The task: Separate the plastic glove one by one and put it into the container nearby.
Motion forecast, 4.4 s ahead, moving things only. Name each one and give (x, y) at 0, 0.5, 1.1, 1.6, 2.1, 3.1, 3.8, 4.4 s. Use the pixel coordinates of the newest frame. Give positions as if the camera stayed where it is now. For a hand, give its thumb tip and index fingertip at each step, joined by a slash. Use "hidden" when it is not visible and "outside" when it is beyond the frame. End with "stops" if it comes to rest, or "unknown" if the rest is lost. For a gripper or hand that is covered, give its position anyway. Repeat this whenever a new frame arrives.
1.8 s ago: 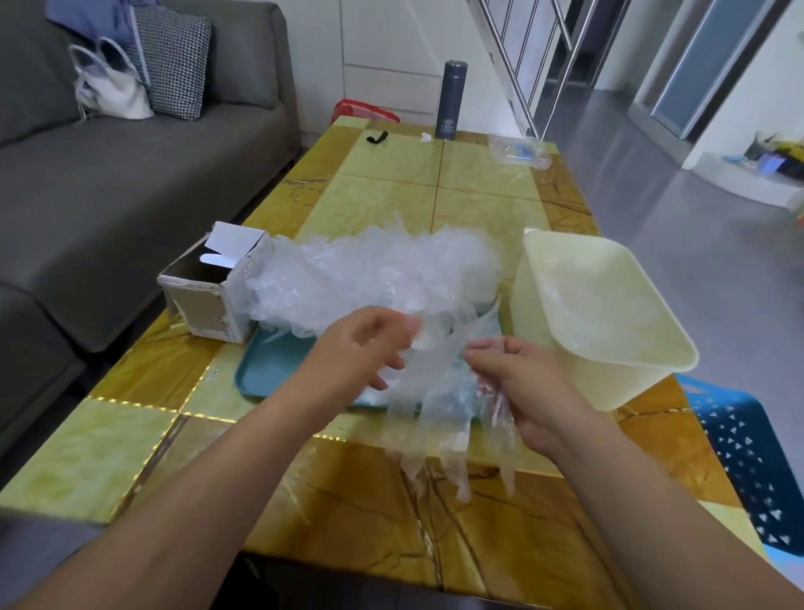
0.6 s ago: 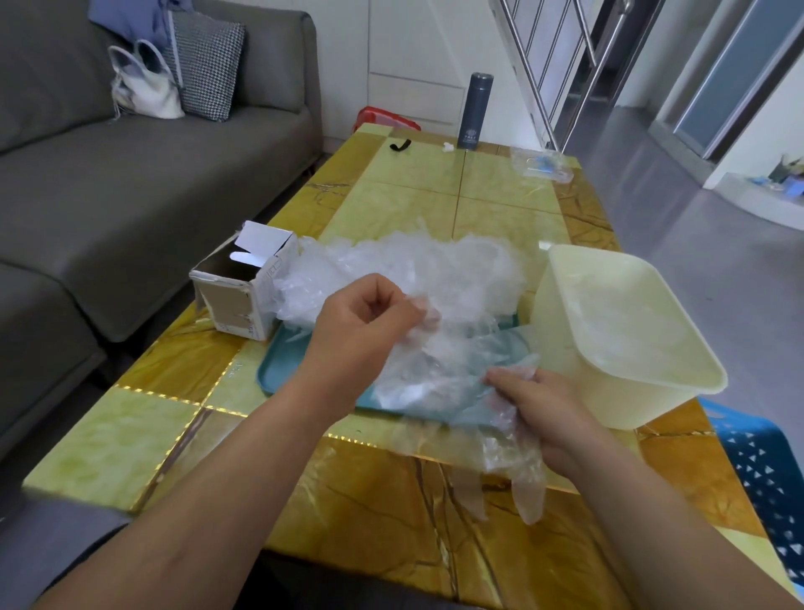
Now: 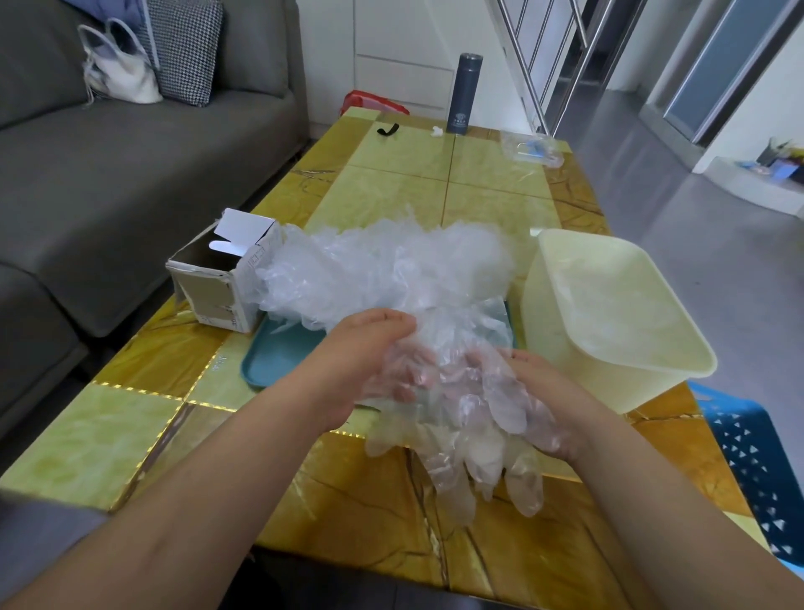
clear plastic glove: (459, 409) (455, 420) (456, 403) (452, 419) (450, 412) (608, 284) (590, 288) hidden
left hand: (421, 326)/(422, 336) (425, 358)/(419, 334) (407, 332)/(403, 328) (428, 365)/(428, 361) (442, 375)/(436, 359) (579, 243)/(560, 254) (547, 270)/(538, 268) (425, 340)/(424, 318)
right hand: (470, 368)/(461, 375) (462, 369)/(445, 376) (477, 355)/(450, 358) (462, 363)/(441, 372) (476, 350)/(443, 375) (640, 234)/(629, 241) (569, 298)/(564, 267) (585, 282)/(567, 274)

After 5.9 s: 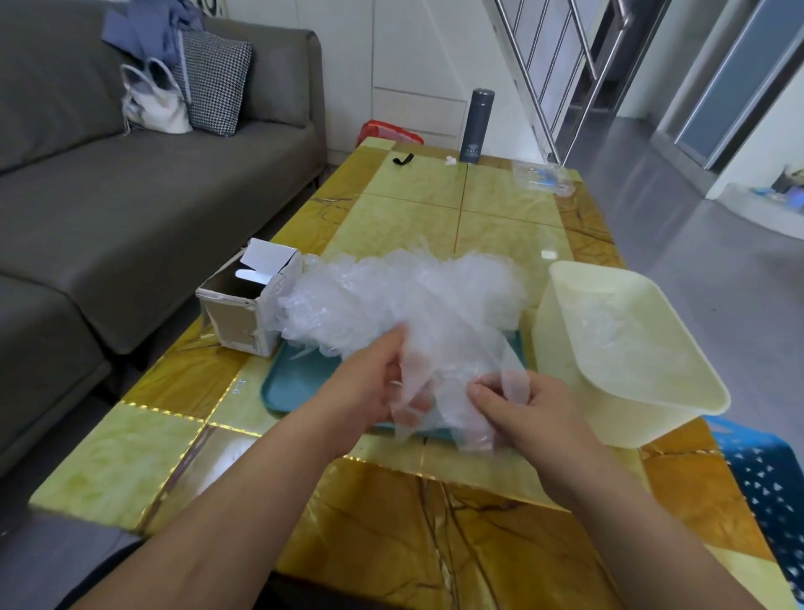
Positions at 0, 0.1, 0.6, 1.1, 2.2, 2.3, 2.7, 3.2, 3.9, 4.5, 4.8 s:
clear plastic glove: (452, 375) (468, 377) (430, 406) (473, 447) (463, 436) (463, 432) (470, 440) (469, 441) (469, 436) (450, 440) (456, 430)
left hand: (414, 331)/(429, 366) (421, 311)/(431, 339) (400, 343)/(399, 353) (426, 349)/(422, 357) (445, 385)/(451, 397) (445, 388)/(451, 397) (434, 332)/(428, 356) (426, 362)/(427, 363) (449, 430)/(447, 407) (418, 389)/(401, 363) (436, 393)/(430, 403)
right hand: (470, 387)/(467, 397) (477, 390)/(476, 400) (474, 482)/(453, 421) (475, 396)/(473, 424) (484, 381)/(469, 389) (513, 345)/(462, 368) (489, 384)/(476, 385) (483, 391)/(469, 401) (497, 376)/(477, 379) (472, 381)/(450, 376) (495, 357)/(466, 360)

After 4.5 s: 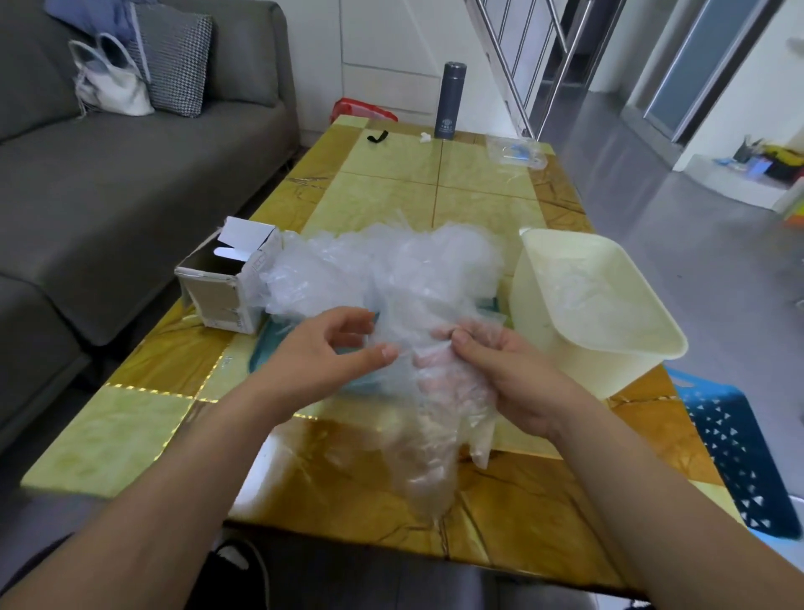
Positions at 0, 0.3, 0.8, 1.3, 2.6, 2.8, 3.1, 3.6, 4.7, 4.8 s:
clear plastic glove: (433, 396) (439, 386) (564, 293) (598, 288) hidden hidden hidden hidden hidden hidden
clear plastic glove: hidden hidden hidden hidden (418, 353) (422, 338) (423, 352) (439, 362) (443, 371) (433, 369)
left hand: (401, 349)/(383, 328) (418, 353)/(413, 364) (521, 264)/(520, 279) (551, 260)/(536, 294) (397, 335)/(394, 339) (391, 309)/(392, 312) (393, 310)/(397, 303) (427, 313)/(444, 319) (398, 316)/(405, 317) (387, 313)/(390, 315)
right hand: (452, 341)/(432, 338) (472, 315)/(446, 321) (590, 240)/(577, 250) (616, 230)/(630, 212) (450, 348)/(443, 329) (465, 357)/(456, 300) (464, 352)/(464, 293) (432, 365)/(427, 348) (491, 320)/(477, 345) (511, 312)/(494, 326)

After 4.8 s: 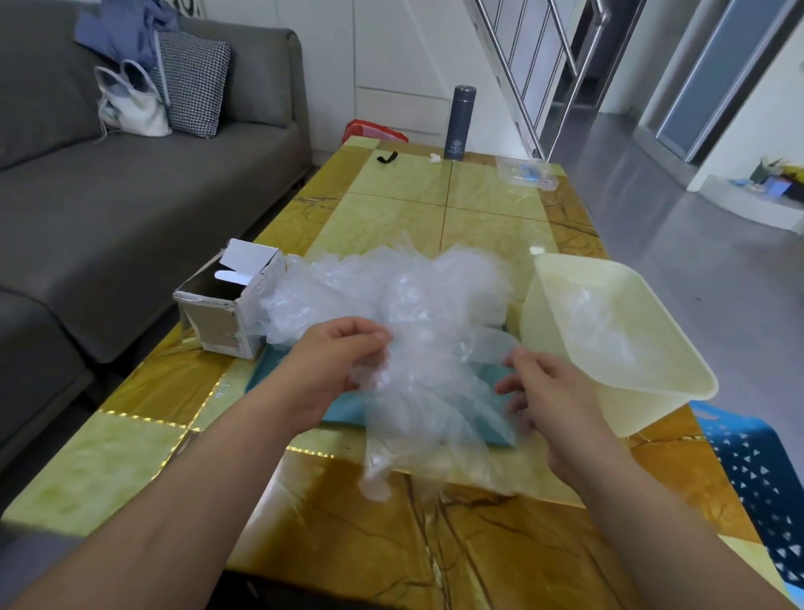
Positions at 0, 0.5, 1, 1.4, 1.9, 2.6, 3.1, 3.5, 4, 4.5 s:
clear plastic glove: (433, 402) (445, 454) (456, 483) (453, 440) (451, 429) (437, 458) (448, 432) (435, 410) (546, 303) (606, 319)
left hand: (386, 342)/(389, 344) (419, 348)/(424, 375) (402, 407)/(394, 416) (399, 340)/(395, 353) (435, 387)/(438, 379) (434, 394)/(433, 405) (393, 364)/(385, 368) (424, 406)/(427, 411) (539, 290)/(534, 299) (568, 305)/(551, 331)
right hand: (517, 343)/(499, 357) (444, 392)/(450, 406) (450, 453)/(456, 420) (465, 398)/(480, 423) (480, 385)/(472, 388) (459, 411)/(446, 389) (474, 375)/(457, 383) (477, 321)/(463, 348) (587, 275)/(585, 287) (624, 281)/(645, 258)

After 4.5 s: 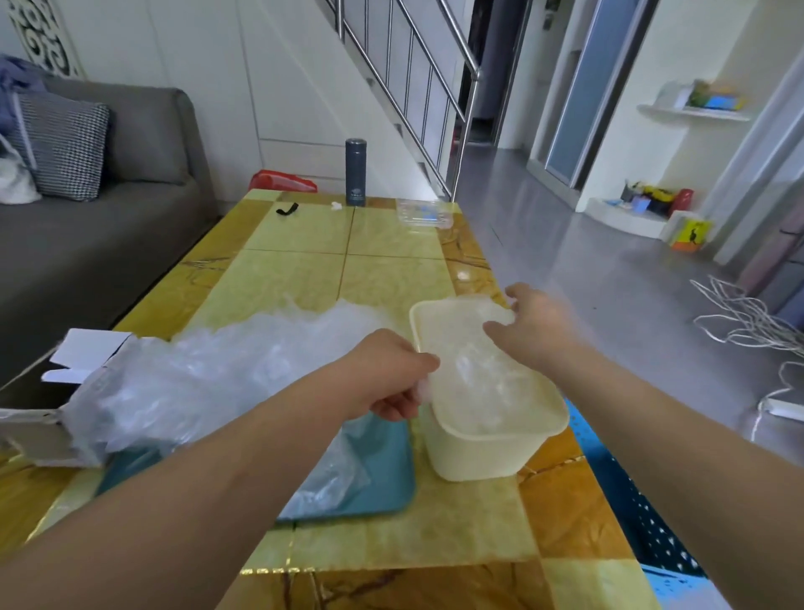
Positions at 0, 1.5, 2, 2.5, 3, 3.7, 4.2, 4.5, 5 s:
clear plastic glove: hidden (309, 452) (310, 441) (316, 501) (315, 491) (302, 533) (312, 543) (308, 498) (430, 400)
left hand: (434, 359)/(423, 386) (296, 443)/(288, 457) (292, 443)/(288, 413) (291, 447)/(285, 466) (248, 431)/(260, 428) (283, 480)/(282, 476) (280, 464)/(282, 463) (228, 429)/(216, 462) (379, 383)/(374, 394)
right hand: (488, 325)/(505, 299) (315, 504)/(314, 436) (347, 406)/(344, 449) (328, 446)/(323, 449) (358, 416)/(343, 445) (319, 469)/(319, 459) (325, 460)/(312, 465) (343, 435)/(329, 438) (428, 328)/(424, 343)

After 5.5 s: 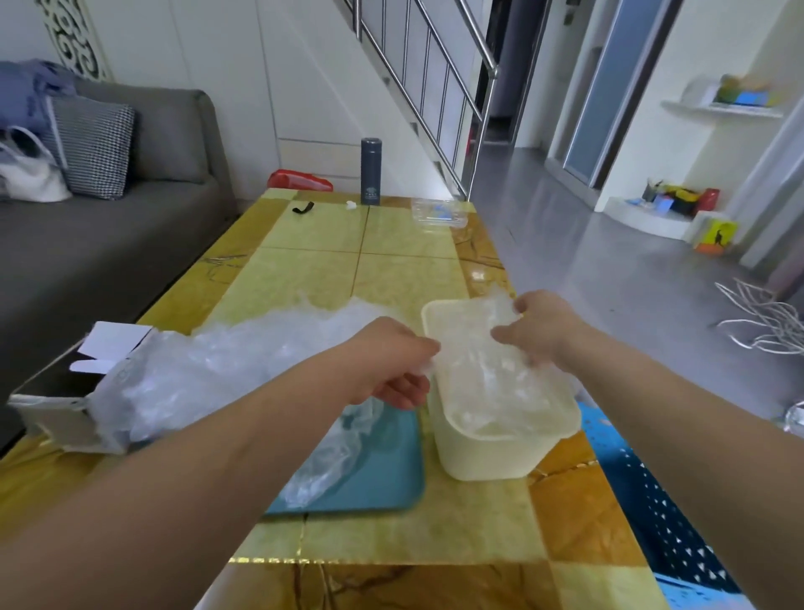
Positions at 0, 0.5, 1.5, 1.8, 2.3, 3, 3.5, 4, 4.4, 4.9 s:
clear plastic glove: hidden hidden (302, 438) (309, 434) (319, 514) (325, 497) (354, 508) (328, 489) (320, 509) (331, 485)
left hand: (435, 346)/(426, 367) (367, 350)/(364, 403) (273, 413)/(270, 421) (287, 421)/(279, 423) (287, 419)/(315, 438) (290, 436)/(293, 452) (321, 461)/(319, 433) (283, 427)/(296, 421) (289, 431)/(291, 440) (252, 410)/(263, 403)
right hand: (496, 332)/(516, 325) (456, 395)/(449, 397) (330, 448)/(349, 390) (323, 449)/(358, 372) (342, 429)/(337, 451) (345, 425)/(323, 456) (351, 493)/(371, 507) (321, 465)/(320, 473) (321, 474)/(322, 476) (343, 462)/(353, 472)

